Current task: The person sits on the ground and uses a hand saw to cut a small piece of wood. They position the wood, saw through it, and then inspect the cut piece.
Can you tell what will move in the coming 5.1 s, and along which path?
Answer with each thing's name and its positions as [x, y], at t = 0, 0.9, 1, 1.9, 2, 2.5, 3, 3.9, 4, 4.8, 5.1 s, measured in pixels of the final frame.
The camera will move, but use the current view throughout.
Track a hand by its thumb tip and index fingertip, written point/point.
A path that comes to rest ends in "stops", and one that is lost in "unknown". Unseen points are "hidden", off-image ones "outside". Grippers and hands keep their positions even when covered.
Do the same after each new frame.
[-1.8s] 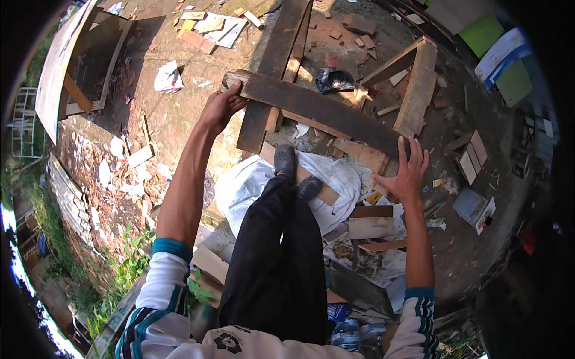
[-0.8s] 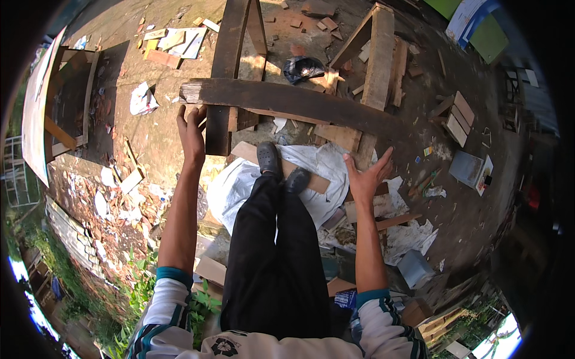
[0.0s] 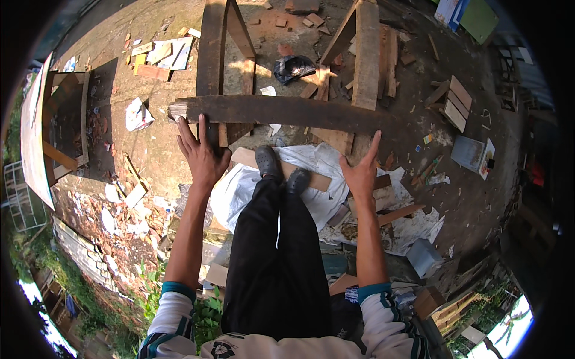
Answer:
long dark wooden plank: [283, 110] [282, 111] [283, 111] [290, 113] [289, 113] [286, 114] [285, 112] [280, 113] [286, 115] [344, 69] [344, 69]
left hand: [226, 148]/[201, 114] [223, 148]/[201, 115] [225, 148]/[201, 115] [203, 147]/[213, 116] [206, 147]/[213, 116] [203, 150]/[214, 118] [204, 143]/[211, 115] [351, 107]/[313, 103] [351, 106]/[312, 104] [355, 109]/[346, 112] [357, 118]/[349, 121]
right hand: [343, 156]/[381, 131] [346, 157]/[380, 133] [345, 157]/[379, 132] [369, 156]/[370, 129] [367, 154]/[368, 129] [363, 157]/[369, 130] [356, 153]/[368, 128] [395, 145]/[385, 129] [407, 143]/[398, 128] [344, 80]/[338, 77] [333, 76]/[329, 73]

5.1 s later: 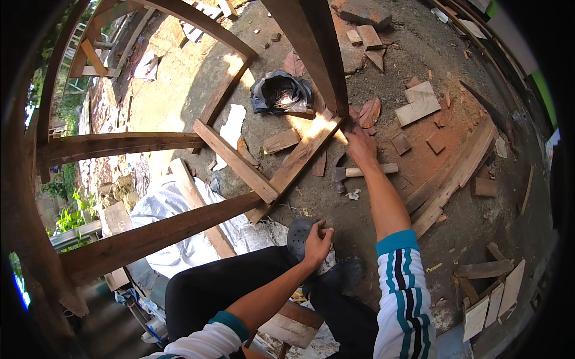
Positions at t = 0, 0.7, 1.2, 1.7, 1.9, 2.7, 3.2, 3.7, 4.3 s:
long dark wooden plank: [13, 171] [13, 171] [13, 171] [40, 176] [40, 162] [36, 161] [42, 169] [39, 172] [43, 176]
small metal nail: hidden [347, 233] outside hidden hidden hidden hidden hidden hidden
left hand: [332, 228]/[323, 222] [334, 285]/[325, 275] outside [16, 231]/[17, 221] [22, 152]/[23, 143] [39, 140]/[36, 134] [49, 139]/[63, 144] [49, 137]/[61, 143] [51, 135]/[64, 145]
right hand: [351, 141]/[347, 132] [342, 234]/[346, 231] outside [37, 282]/[28, 247] [37, 230]/[30, 193] [50, 213]/[46, 178] [56, 228]/[33, 181] [52, 222]/[30, 182] [53, 221]/[28, 178]

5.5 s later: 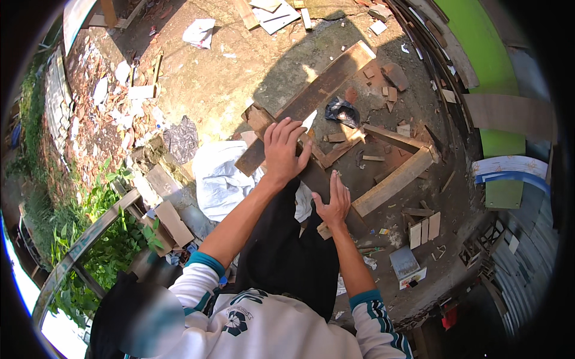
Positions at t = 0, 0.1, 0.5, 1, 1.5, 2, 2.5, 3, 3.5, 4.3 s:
small metal nail: hidden [337, 173] [343, 173] [326, 163] [308, 153] [291, 144] [296, 137] [302, 129] [307, 121] hidden
left hand: [309, 142]/[303, 127] [319, 143]/[319, 131] [300, 116]/[298, 108] [325, 168]/[315, 163] [287, 116]/[279, 105] [274, 106]/[270, 99] [272, 104]/[271, 99] [277, 108]/[274, 103] stops
right hand: [314, 193]/[334, 172] [317, 191]/[336, 171] [329, 184]/[340, 174] [337, 179]/[342, 172] [338, 176]/[339, 170] [297, 146]/[293, 144] [279, 146]/[273, 144] [281, 148]/[274, 143] [310, 122]/[308, 119] [281, 145]/[276, 142]

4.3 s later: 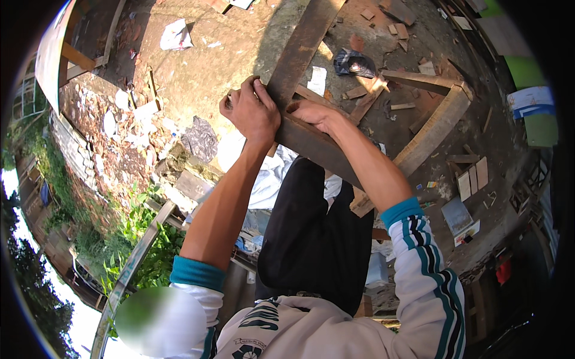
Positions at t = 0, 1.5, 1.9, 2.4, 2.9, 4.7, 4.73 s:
long dark wooden plank: [314, 144] [333, 151] [331, 143] [333, 146] [330, 146] [332, 153] [333, 153]
left hand: [258, 82]/[255, 78] [254, 74]/[250, 72] [254, 71]/[246, 64] [383, 184]/[381, 152] [380, 186]/[371, 155] [381, 174]/[354, 156] [380, 174]/[354, 156]
right hand: [284, 121]/[278, 118] [436, 205]/[436, 196] [355, 191]/[380, 194] [348, 187]/[378, 186] [350, 188]/[376, 186] [412, 211]/[411, 203] [413, 205]/[411, 197]

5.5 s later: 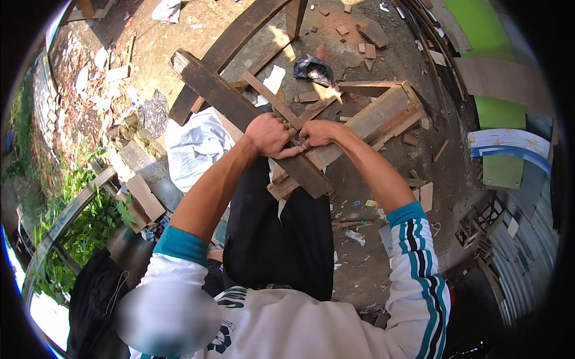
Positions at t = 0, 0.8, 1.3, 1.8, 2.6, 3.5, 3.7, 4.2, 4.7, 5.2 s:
right hand: [307, 148]/[306, 146] [298, 150]/[301, 147] [292, 154]/[275, 149] [288, 153]/[273, 149] [301, 149]/[300, 147] [308, 150]/[304, 148] [295, 154]/[280, 153] [313, 149]/[311, 149] [294, 157]/[276, 155] [292, 159]/[275, 156]

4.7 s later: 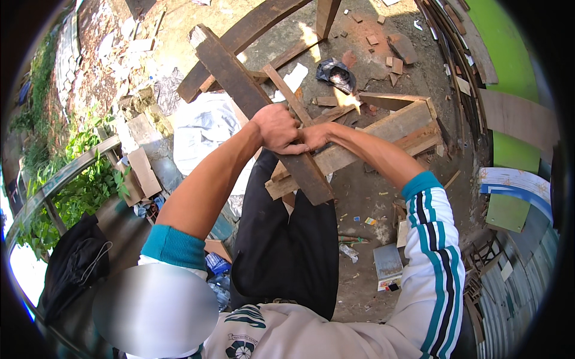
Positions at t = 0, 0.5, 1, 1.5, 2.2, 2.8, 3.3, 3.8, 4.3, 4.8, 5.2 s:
long dark wooden plank: [259, 108] [260, 108] [260, 109] [259, 110] [261, 113] [269, 119] stops
left hand: [302, 147]/[285, 136] [302, 147]/[287, 136] [302, 147]/[286, 135] [302, 146]/[285, 135] [293, 160]/[300, 133] [299, 161]/[301, 138] [300, 165]/[302, 138] stops
right hand: [299, 156]/[281, 152] [296, 158]/[279, 153] [303, 154]/[283, 149] [299, 153]/[294, 152] [388, 158]/[384, 154] [303, 171]/[306, 167] [311, 168]/[313, 163] [314, 169]/[315, 163] [313, 169]/[315, 164] [296, 176]/[303, 172] [295, 181]/[296, 177]

